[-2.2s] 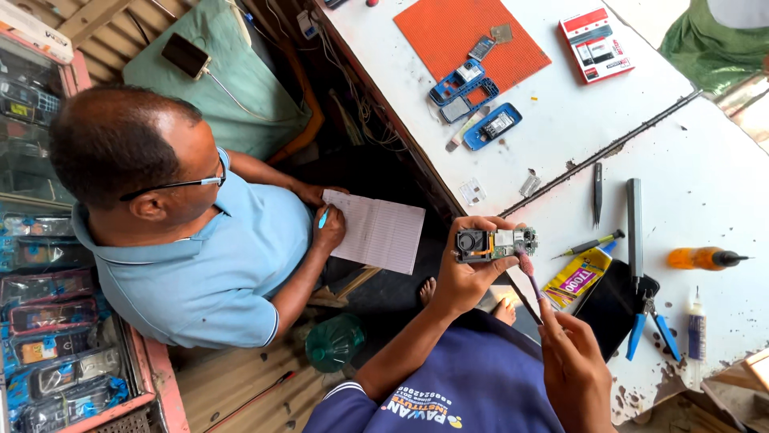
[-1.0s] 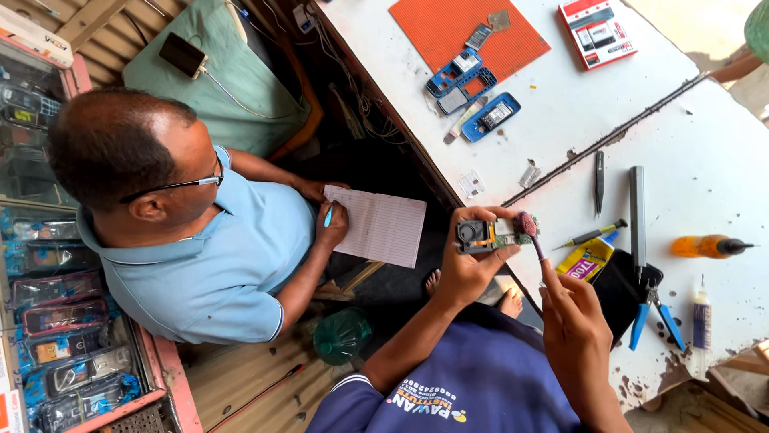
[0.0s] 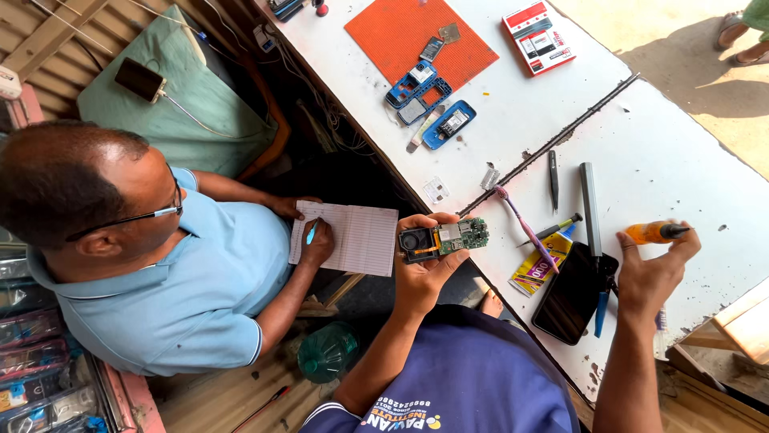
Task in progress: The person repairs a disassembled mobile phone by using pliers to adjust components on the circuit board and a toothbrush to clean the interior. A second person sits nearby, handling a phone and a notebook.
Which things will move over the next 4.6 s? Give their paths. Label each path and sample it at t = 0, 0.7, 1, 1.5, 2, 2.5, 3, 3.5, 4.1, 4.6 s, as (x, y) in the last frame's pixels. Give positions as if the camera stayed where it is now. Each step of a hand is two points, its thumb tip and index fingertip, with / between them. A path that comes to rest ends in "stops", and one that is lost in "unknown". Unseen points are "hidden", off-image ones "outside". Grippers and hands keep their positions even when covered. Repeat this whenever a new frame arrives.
opened phone with green circuit board: (443, 238) (453, 240) (455, 240) (458, 242) (443, 235) (444, 238) (439, 236) (453, 245) stops
pink and purple toothbrush: (527, 230) (527, 230) (527, 230) (527, 230) (527, 230) (522, 228) (535, 240) (497, 258) (495, 292) (495, 284)
orange bottle with black nozzle: (655, 232) (518, 293) (511, 293) (514, 296) (636, 222) (624, 231) stops
right hand: (625, 241)/(677, 236) (545, 290)/(573, 273) (547, 290)/(572, 272) (552, 289)/(582, 272) (633, 221)/(664, 212) (543, 239)/(563, 224) (546, 266)/(552, 249) (519, 290)/(514, 264) (514, 303)/(508, 273) (516, 294)/(509, 268)

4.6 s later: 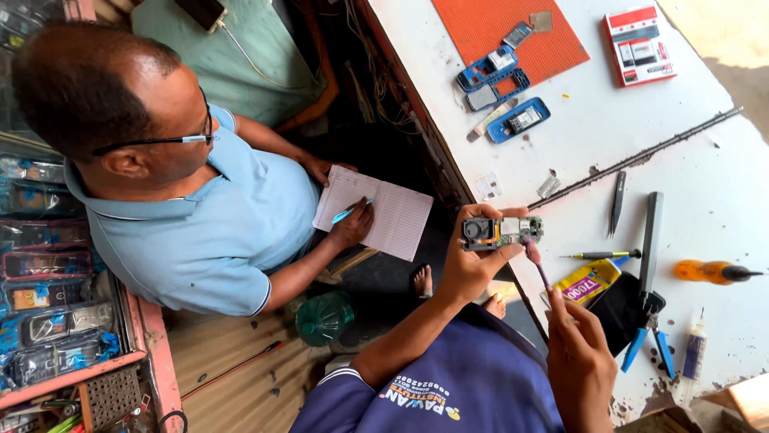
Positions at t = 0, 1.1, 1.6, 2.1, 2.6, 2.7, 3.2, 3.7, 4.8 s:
pink and purple toothbrush: (547, 284) (552, 256) (551, 261) (545, 265) (544, 273) (542, 262) stops

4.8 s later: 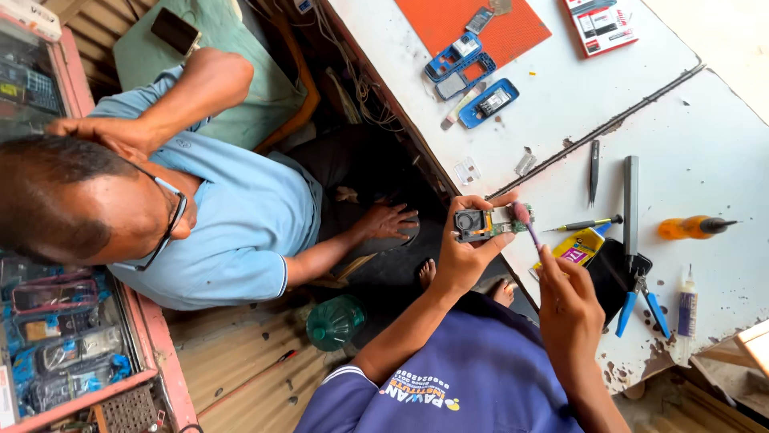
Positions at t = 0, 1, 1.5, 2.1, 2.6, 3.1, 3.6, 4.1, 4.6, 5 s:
opened phone with green circuit board: (493, 223) (417, 201) (421, 201) (453, 212) (455, 178) (460, 181) (440, 176) stops
pink and purple toothbrush: (537, 244) (502, 201) stops
left hand: (507, 240)/(485, 216) (516, 237)/(500, 206) (547, 260)/(541, 224) (601, 267)/(603, 237) (582, 229)/(586, 190) (602, 229)/(607, 198) (731, 425)/(724, 415) (765, 419)/(753, 413) (745, 369)/(727, 361) (749, 353)/(734, 352)
right hand: (541, 289)/(543, 263) (680, 323)/(689, 312) (734, 419)/(689, 400) (711, 413)/(684, 402) (688, 404)/(665, 395) (700, 418)/(677, 409) outside/(752, 412) outside/(755, 429) outside outside

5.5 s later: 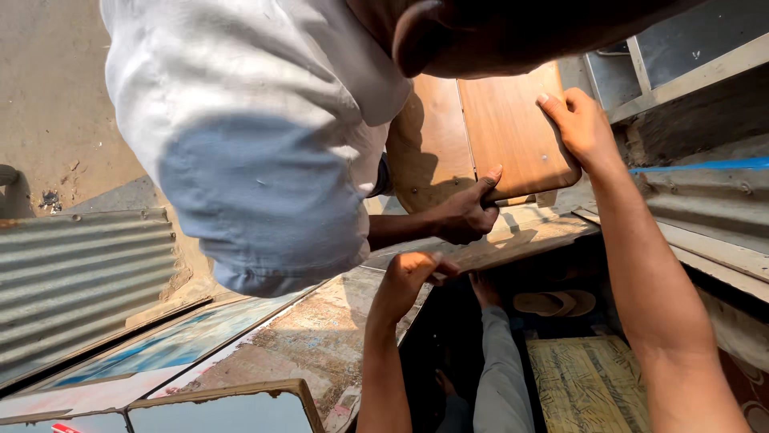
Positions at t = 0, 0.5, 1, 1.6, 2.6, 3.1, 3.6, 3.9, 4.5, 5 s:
wooden stool: (483, 130) (461, 134) (464, 164) (464, 221) (520, 237) (509, 234) (505, 231) (501, 237) (520, 231) (525, 264)
left hand: (437, 256)/(451, 268) (375, 133)/(358, 145) (390, 141)/(373, 151) (372, 183)/(355, 169) (442, 245)/(429, 237) (458, 243)/(446, 233) (467, 244)/(452, 235) (470, 242)/(456, 232) (483, 241)/(466, 230) (500, 251)/(483, 246)
right hand: (541, 98)/(557, 117) (541, 140)/(545, 150) (548, 167)/(546, 170) (547, 165)/(545, 171) (618, 209)/(612, 202) (577, 220)/(579, 213) (550, 217)/(556, 208) (547, 220)/(554, 211) (555, 208)/(563, 201) (542, 231)/(553, 223)

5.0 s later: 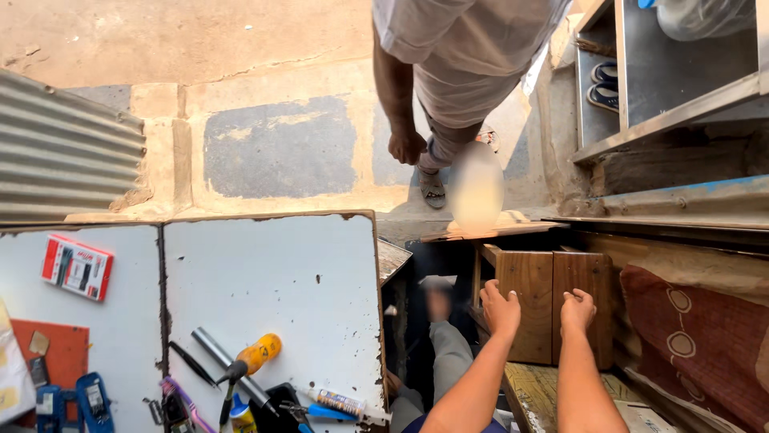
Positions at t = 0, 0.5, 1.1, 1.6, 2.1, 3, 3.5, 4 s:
opened phone with green circuit board: (177, 415) (177, 415) (177, 415) (244, 270) (254, 264) (275, 340) (292, 360) (297, 375)
blue-handled cutting pliers: (315, 414) (315, 414) (315, 414) (315, 414) (315, 414) (358, 332) outside outside
left hand: (514, 288)/(496, 277) outside outside outside outside outside outside outside
right hand: (565, 281)/(578, 277) (513, 333)/(515, 324) outside outside outside outside outside outside

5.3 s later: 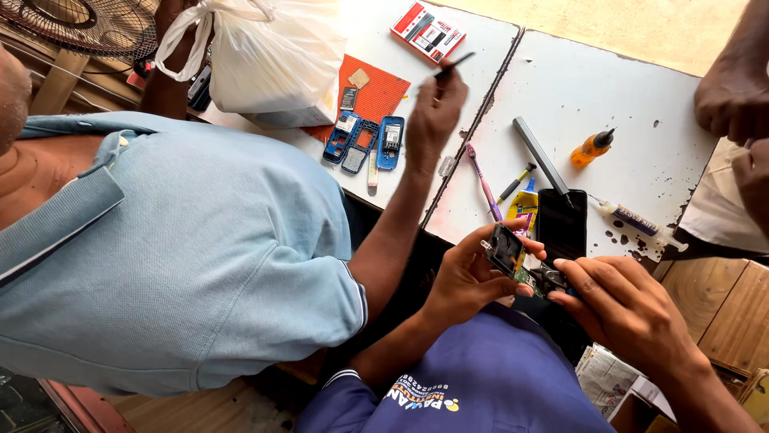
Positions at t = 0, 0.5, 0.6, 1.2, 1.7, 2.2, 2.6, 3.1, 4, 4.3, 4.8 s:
blue-handled cutting pliers: (560, 284) (569, 287) (569, 287) (553, 283) (555, 283) (545, 281) (536, 285) (559, 288) (552, 282) (550, 281) (569, 288)
left hand: (525, 290)/(521, 220) (518, 286)/(515, 218) (520, 288)/(516, 219) (514, 284)/(513, 223) (512, 283)/(507, 222) (509, 276)/(510, 225) (506, 282)/(517, 242) (503, 279)/(511, 229) (515, 279)/(516, 234) (518, 290)/(521, 236) (511, 288)/(515, 218)
right hand: (557, 299)/(565, 261) (558, 301)/(570, 253) (557, 300)/(568, 253) (553, 300)/(552, 269) (547, 296)/(550, 253) (544, 292)/(546, 265) (549, 290)/(542, 287) (550, 306)/(547, 267) (544, 299)/(548, 263) (547, 293)/(553, 269) (553, 299)/(556, 261)

